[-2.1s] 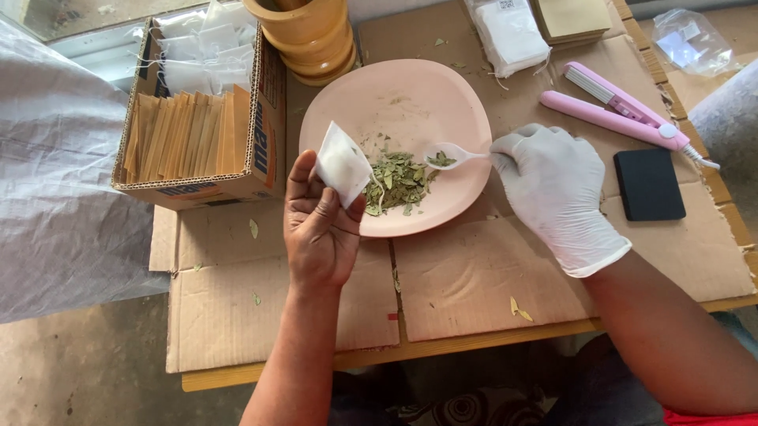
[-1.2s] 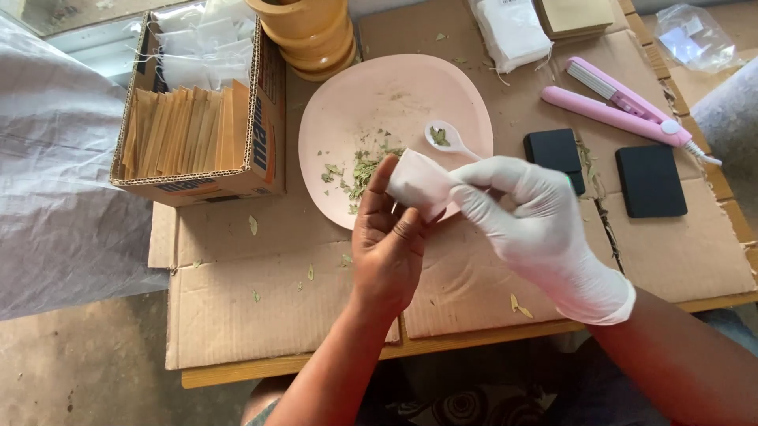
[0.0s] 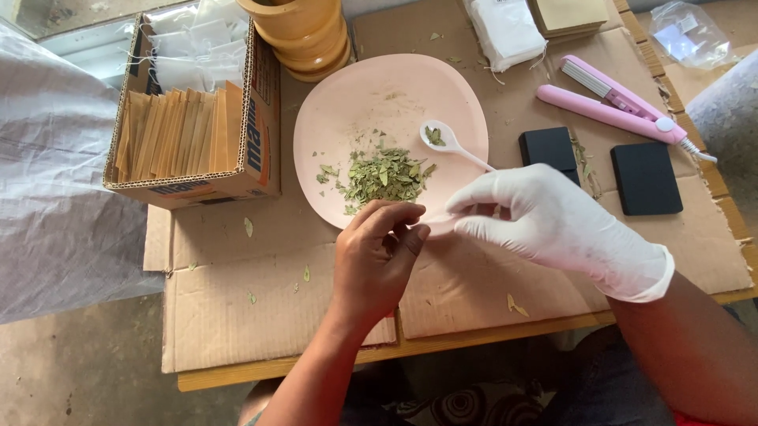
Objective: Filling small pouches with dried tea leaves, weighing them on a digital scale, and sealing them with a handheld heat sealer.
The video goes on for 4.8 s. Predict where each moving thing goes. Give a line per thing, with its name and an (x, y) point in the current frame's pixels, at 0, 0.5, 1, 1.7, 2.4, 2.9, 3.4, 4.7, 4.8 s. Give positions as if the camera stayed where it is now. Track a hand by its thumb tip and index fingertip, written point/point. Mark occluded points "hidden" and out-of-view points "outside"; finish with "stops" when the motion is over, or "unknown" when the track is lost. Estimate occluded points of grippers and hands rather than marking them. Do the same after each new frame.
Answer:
white tea pouch: (437, 221) (446, 218) (547, 129) (551, 138) stops
left hand: (424, 223)/(419, 211) (430, 226)/(425, 220) (422, 222)/(423, 215) (404, 213)/(408, 205) stops
right hand: (462, 228)/(441, 213) (466, 220)/(450, 214) (579, 121)/(546, 121) (577, 122)/(560, 128) (581, 121)/(550, 100) (599, 98)/(573, 72) (600, 75)/(597, 60) (597, 75)/(585, 66) (594, 73)/(581, 69)

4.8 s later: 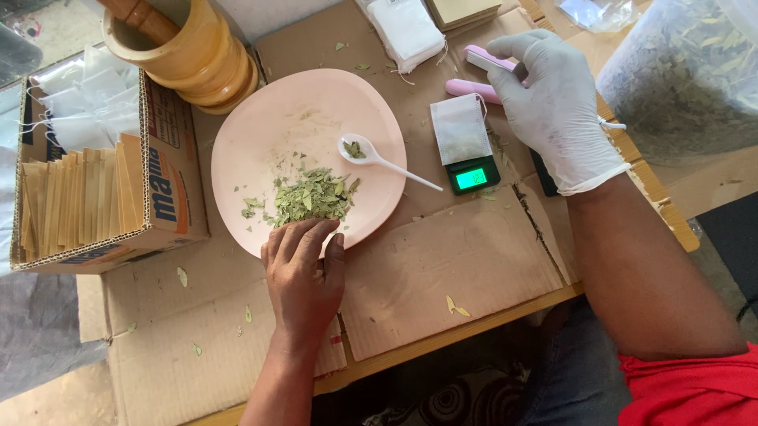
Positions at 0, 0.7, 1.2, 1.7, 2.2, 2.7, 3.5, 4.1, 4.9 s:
white tea pouch: (459, 129) (459, 129) (459, 129) (459, 129) (457, 133) (432, 107) (338, 235) (301, 219) (296, 217)
left hand: (335, 236)/(337, 226) (334, 235)/(338, 225) (336, 236)/(338, 226) (336, 237)/(338, 226) (337, 236)/(339, 225) (336, 230)/(330, 215) (345, 231)/(335, 231) (293, 219)/(293, 229) (288, 216)/(291, 217)
right hand: (482, 62)/(469, 60) (480, 66)/(474, 59) (481, 62)/(465, 62) (454, 89)/(458, 80) (464, 104)/(449, 92) (457, 97)/(441, 103) (355, 212)/(341, 205) (399, 181)/(401, 171) (404, 174)/(402, 170)

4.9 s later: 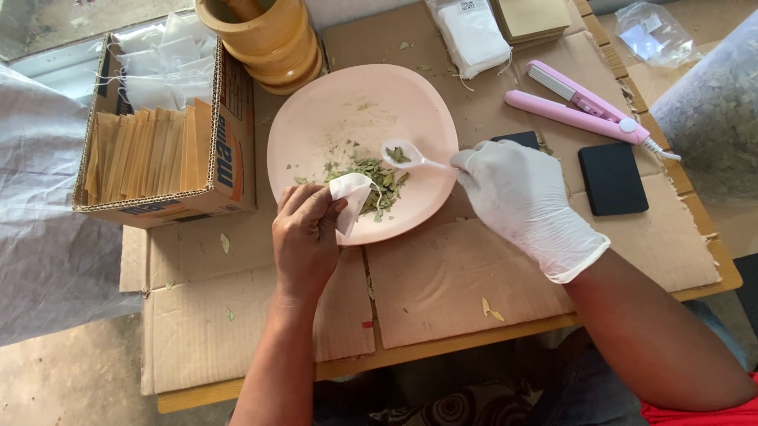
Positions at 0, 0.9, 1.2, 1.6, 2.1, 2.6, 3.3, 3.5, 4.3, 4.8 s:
white tea pouch: (351, 199) (368, 208) (373, 213) (376, 217) (379, 216) (375, 214) (372, 208) (367, 207) (373, 214) (376, 214)
white plastic spoon: (425, 162) (417, 175) (420, 178) (422, 180) (424, 174) (427, 167) (433, 148) (441, 146) (421, 171) (414, 180)
left hand: (343, 197)/(344, 198) (352, 204)/(356, 198) (356, 206)/(359, 205) (363, 208)/(365, 205) (362, 209)/(365, 206) (360, 207)/(363, 206) (350, 207)/(356, 206) (343, 208)/(353, 203) (356, 208)/(361, 211) (359, 204)/(364, 185)
right hand: (458, 173)/(454, 169) (483, 164)/(452, 163) (503, 164)/(451, 156) (479, 160)/(445, 154) (496, 151)/(453, 145) (504, 147)/(458, 145) (485, 135)/(470, 134) (493, 137)/(472, 135) (482, 149)/(446, 147) (486, 167)/(440, 159)

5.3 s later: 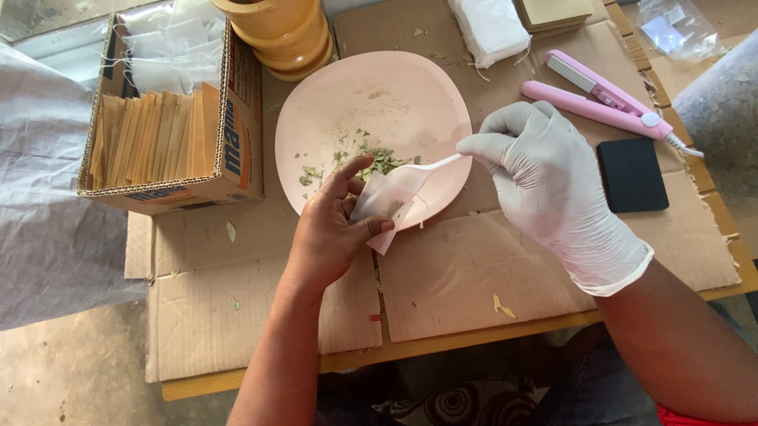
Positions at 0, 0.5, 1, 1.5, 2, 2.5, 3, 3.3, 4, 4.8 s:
white plastic spoon: (428, 168) (419, 172) (425, 180) (427, 184) (425, 189) (422, 192) (428, 179) (429, 171) (432, 166) (433, 159)
left hand: (392, 223)/(371, 158) (387, 227)/(373, 158) (387, 227)/(373, 153) (385, 226)/(370, 157) (379, 215)/(367, 160) (371, 205)/(363, 160) (366, 201)/(361, 160) (366, 202)/(371, 173) (365, 199)/(370, 182) (365, 197)/(369, 180)
right hand: (488, 149)/(459, 142) (492, 153)/(451, 145) (493, 149)/(455, 151) (465, 164)/(453, 162) (466, 166)/(452, 168) (462, 169)/(448, 171) (471, 159)/(456, 159) (474, 153)/(461, 150) (480, 148)/(464, 144) (487, 142)/(469, 140)

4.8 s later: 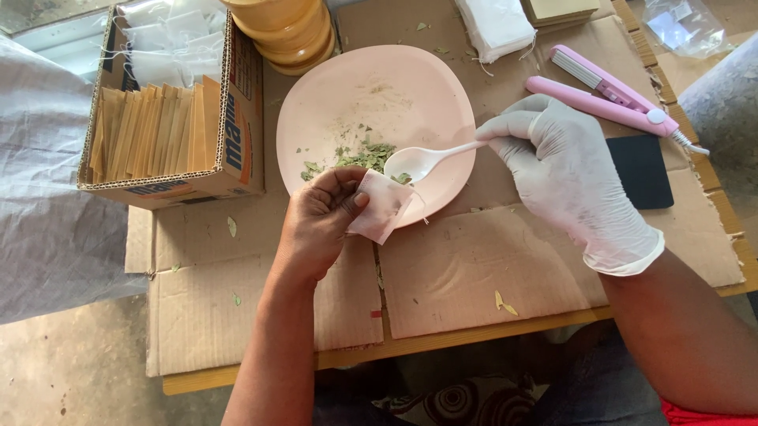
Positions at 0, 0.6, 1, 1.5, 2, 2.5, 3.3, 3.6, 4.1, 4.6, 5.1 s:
white tea pouch: (380, 207) (380, 206) (377, 205) (375, 209) (373, 207) (372, 207) (387, 215) (386, 215) (378, 211) (359, 205) (373, 191)
white plastic spoon: (436, 155) (437, 160) (435, 155) (442, 146) (452, 139) (451, 142) (451, 143) (451, 143) (444, 144) (449, 144) (424, 162)
left hand: (367, 194)/(370, 176) (365, 193)/(369, 175) (360, 192)/(364, 175) (360, 194)/(365, 172) (357, 192)/(361, 170) (358, 193)/(363, 171) (378, 199)/(384, 177) (377, 201)/(383, 180) (363, 198)/(369, 175) (343, 189)/(348, 171) (350, 186)/(348, 168)
right hand: (491, 139)/(472, 136) (486, 145)/(470, 143) (487, 139)/(471, 138) (490, 131)/(475, 128) (505, 128)/(488, 130) (496, 147)/(491, 140) (421, 193)/(402, 177) (420, 184)/(396, 162) (456, 159)/(436, 135) (485, 145)/(470, 145) (430, 181)/(412, 165)

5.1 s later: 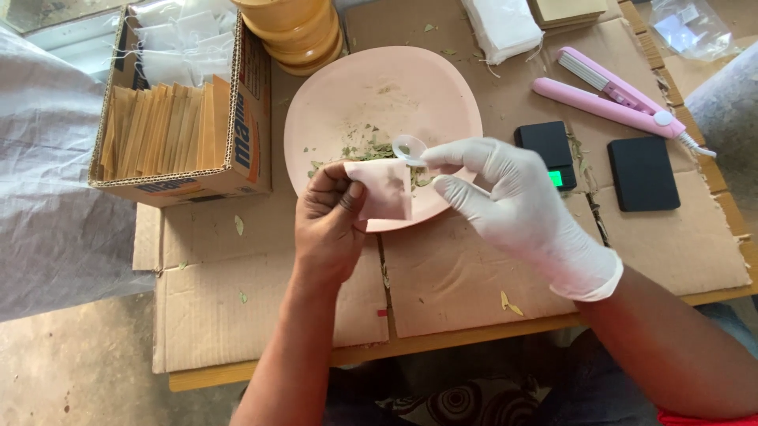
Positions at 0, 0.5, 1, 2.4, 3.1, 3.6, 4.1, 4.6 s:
white tea pouch: (380, 191) (406, 186) (407, 191) (488, 161) (561, 124) (549, 132) stops
left hand: (358, 186)/(356, 167) (387, 187)/(387, 175) (405, 196)/(404, 187) (409, 205)/(411, 200) (391, 204)/(393, 198) (390, 203)/(392, 196) (384, 187)/(378, 179) (379, 180)/(363, 161)
right hand: (438, 180)/(420, 165) (429, 177)/(423, 179) (424, 183)/(417, 190) (509, 129)/(495, 128) (585, 100)/(584, 121) (582, 111)/(563, 108) (584, 114)/(571, 105) (592, 102)/(574, 105)

